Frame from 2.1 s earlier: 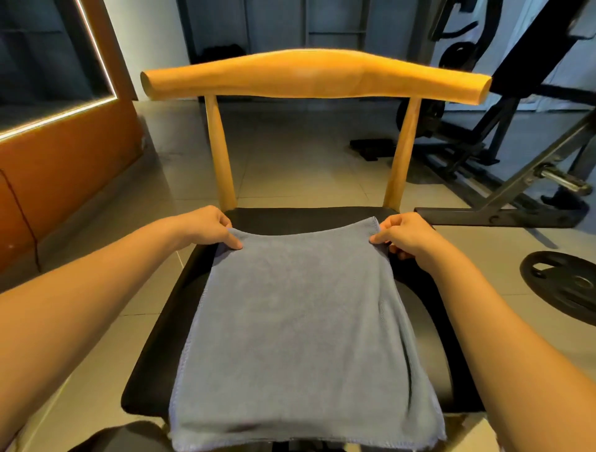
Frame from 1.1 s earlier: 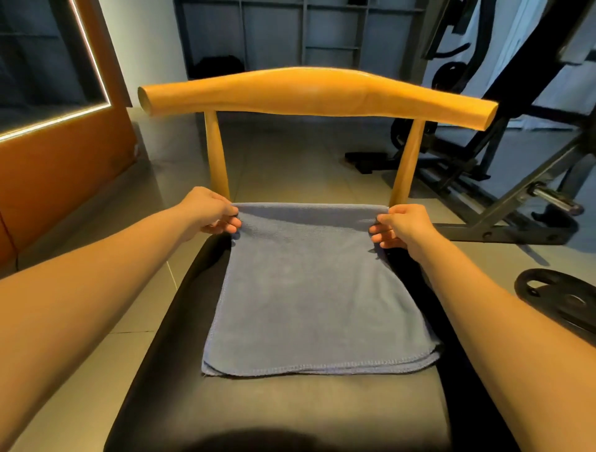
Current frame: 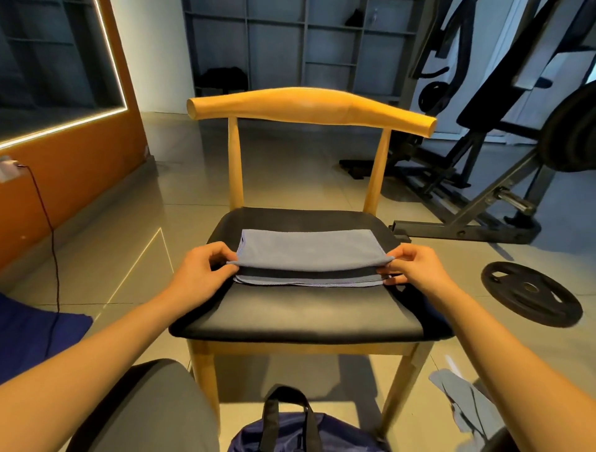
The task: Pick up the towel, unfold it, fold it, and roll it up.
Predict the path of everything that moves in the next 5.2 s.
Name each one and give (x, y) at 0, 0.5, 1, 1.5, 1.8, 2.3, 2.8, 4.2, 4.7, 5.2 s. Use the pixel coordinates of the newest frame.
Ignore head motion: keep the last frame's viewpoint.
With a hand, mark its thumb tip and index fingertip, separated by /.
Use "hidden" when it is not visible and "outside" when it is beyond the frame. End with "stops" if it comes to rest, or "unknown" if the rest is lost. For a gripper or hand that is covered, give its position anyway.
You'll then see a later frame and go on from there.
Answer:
left hand: (236, 264)/(238, 264) (253, 234)/(254, 227) (259, 235)/(249, 233) (271, 282)/(249, 284) (270, 290)/(274, 285) (272, 269)/(267, 280) (273, 272)/(268, 279) (280, 266)/(285, 269) (286, 265)/(263, 280) (290, 281)/(286, 267)
right hand: (383, 262)/(383, 264) (371, 240)/(376, 247) (366, 240)/(367, 239) (317, 217)/(318, 213) (306, 288)/(313, 287) (329, 291)/(333, 296) (335, 286)/(348, 303) (339, 282)/(339, 283) (340, 280)/(351, 293) (332, 285)/(338, 272)

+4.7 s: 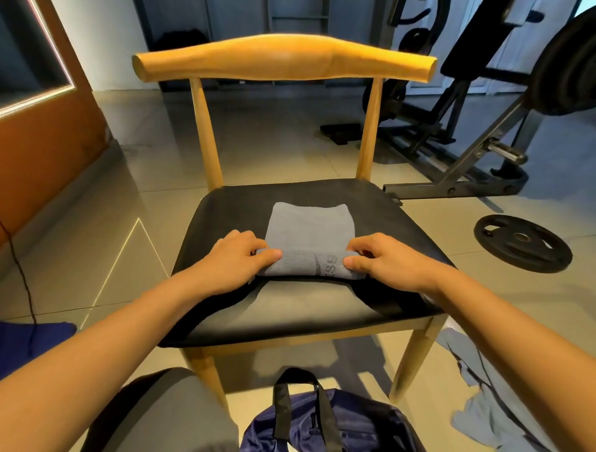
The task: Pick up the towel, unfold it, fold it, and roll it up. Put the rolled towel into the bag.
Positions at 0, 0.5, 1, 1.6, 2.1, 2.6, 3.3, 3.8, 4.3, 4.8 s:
blue-gray towel: (310, 242) (308, 240) (311, 239) (313, 232) (313, 225) (316, 223) (350, 299) (377, 435) outside outside
navy duffel bag: (328, 425) (328, 425) (328, 425) (328, 425) (328, 425) (328, 425) (328, 425) (328, 425) (328, 425) outside
left hand: (280, 249)/(256, 269) (287, 267)/(280, 251) (287, 226)/(268, 235) (290, 215)/(288, 229) (295, 203)/(284, 221) (294, 196)/(281, 218) (339, 218)/(307, 243) (357, 327)/(341, 334) (341, 422)/(319, 431) outside
right hand: (343, 259)/(358, 272) (336, 266)/(340, 250) (340, 243)/(359, 254) (336, 223)/(351, 244) (335, 203)/(345, 221) (340, 202)/(335, 207) (331, 290)/(320, 278) (355, 375)/(346, 370) outside outside

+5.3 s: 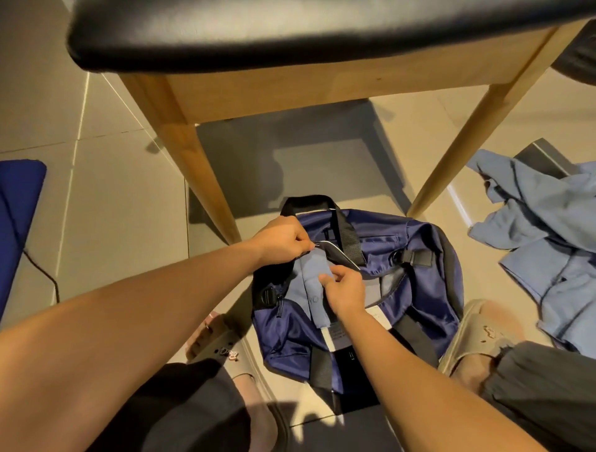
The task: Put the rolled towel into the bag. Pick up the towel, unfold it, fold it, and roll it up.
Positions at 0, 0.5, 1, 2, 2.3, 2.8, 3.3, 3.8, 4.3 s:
blue-gray towel: (316, 287) (327, 297) (331, 298) (346, 299) hidden hidden hidden hidden hidden
blue-gray towel: (545, 205) (545, 205) (545, 205) (545, 205) (568, 215) outside outside outside outside
navy duffel bag: (354, 303) (355, 299) (350, 299) (350, 317) (350, 317) (350, 317) (350, 317) hidden hidden
left hand: (310, 244)/(291, 256) (329, 296)/(316, 260) (328, 301)/(326, 254) (539, 239)/(532, 226) (592, 231)/outside outside unknown
right hand: (321, 276)/(322, 271) (354, 319)/(350, 307) (366, 327)/(360, 323) outside outside outside unknown

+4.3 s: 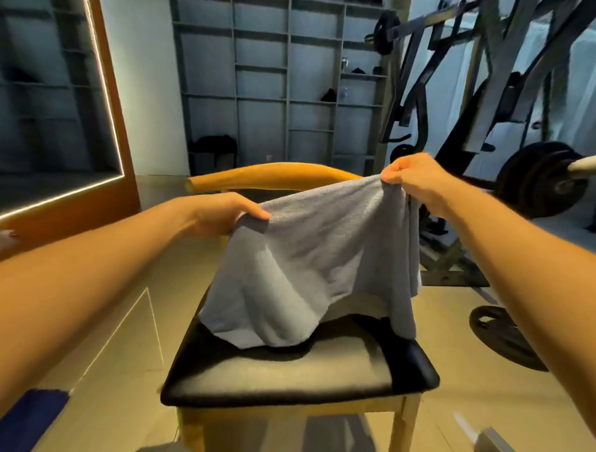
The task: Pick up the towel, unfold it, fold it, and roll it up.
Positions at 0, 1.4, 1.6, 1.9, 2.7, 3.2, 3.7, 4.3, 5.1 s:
blue-gray towel: (317, 256) (308, 271) (310, 259) (312, 286) (300, 307) (303, 308) (304, 309) (303, 309) (309, 326)
left hand: (273, 219)/(278, 213) (272, 208)/(270, 216) (270, 189)/(266, 194) (298, 233)/(297, 219) (277, 242)/(290, 237) (285, 233)/(277, 224) (296, 229)/(291, 223) (265, 325)/(267, 321) (273, 351)/(272, 356)
right hand: (387, 181)/(382, 184) (344, 216)/(344, 215) (354, 216)/(350, 207) (334, 205)/(335, 206) (284, 240)/(293, 240) (288, 233)/(292, 238) (291, 229)/(292, 229) (322, 224)/(319, 229) (375, 288)/(366, 285)

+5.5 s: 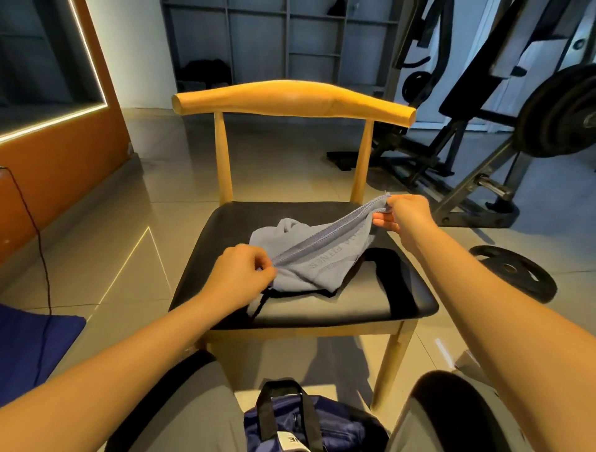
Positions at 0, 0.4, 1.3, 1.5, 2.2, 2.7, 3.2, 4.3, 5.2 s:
blue-gray towel: (317, 252) (313, 162) (301, 133) (294, 233) (295, 288) (302, 288) (299, 292) (299, 291) (296, 282)
left hand: (271, 269)/(269, 279) (221, 98)/(222, 101) (190, 85)/(211, 79) (208, 254)/(226, 257) (224, 307)/(231, 315) (281, 243)/(263, 233) (275, 239)/(267, 223) (258, 223)/(250, 222) (265, 225)/(260, 214)
right hand: (390, 203)/(382, 202) (410, 87)/(403, 84) (409, 115)/(402, 111) (383, 237)/(375, 239) (375, 316)/(378, 320) (358, 220)/(351, 224) (335, 215)/(332, 223) (353, 208)/(359, 219) (343, 232)/(350, 236)

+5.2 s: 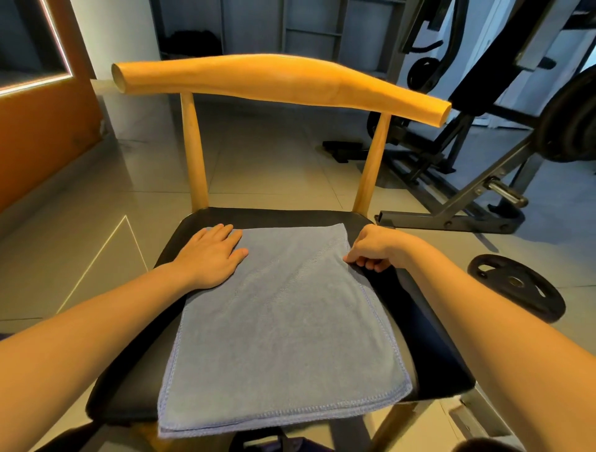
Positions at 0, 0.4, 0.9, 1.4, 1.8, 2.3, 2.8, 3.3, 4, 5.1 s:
blue-gray towel: (284, 322) (284, 323) (285, 323) (284, 315) (281, 297) (279, 236) (293, 270) (290, 295) (287, 337) (288, 360)
left hand: (247, 246)/(241, 228) (247, 246)/(241, 228) (239, 239)/(233, 226) (212, 226)/(208, 228) (204, 202)/(205, 208) (137, 108)/(143, 110) (117, 62)/(156, 63) (204, 196)/(205, 198) (165, 292)/(167, 290) (180, 342)/(172, 349)
right hand: (346, 258)/(354, 263) (341, 269)/(359, 269) (350, 250)/(364, 255) (340, 228)/(344, 228) (342, 208)/(344, 212) (407, 114)/(391, 109) (448, 80)/(433, 70) (372, 196)/(370, 195) (409, 274)/(402, 272) (396, 329)/(402, 335)

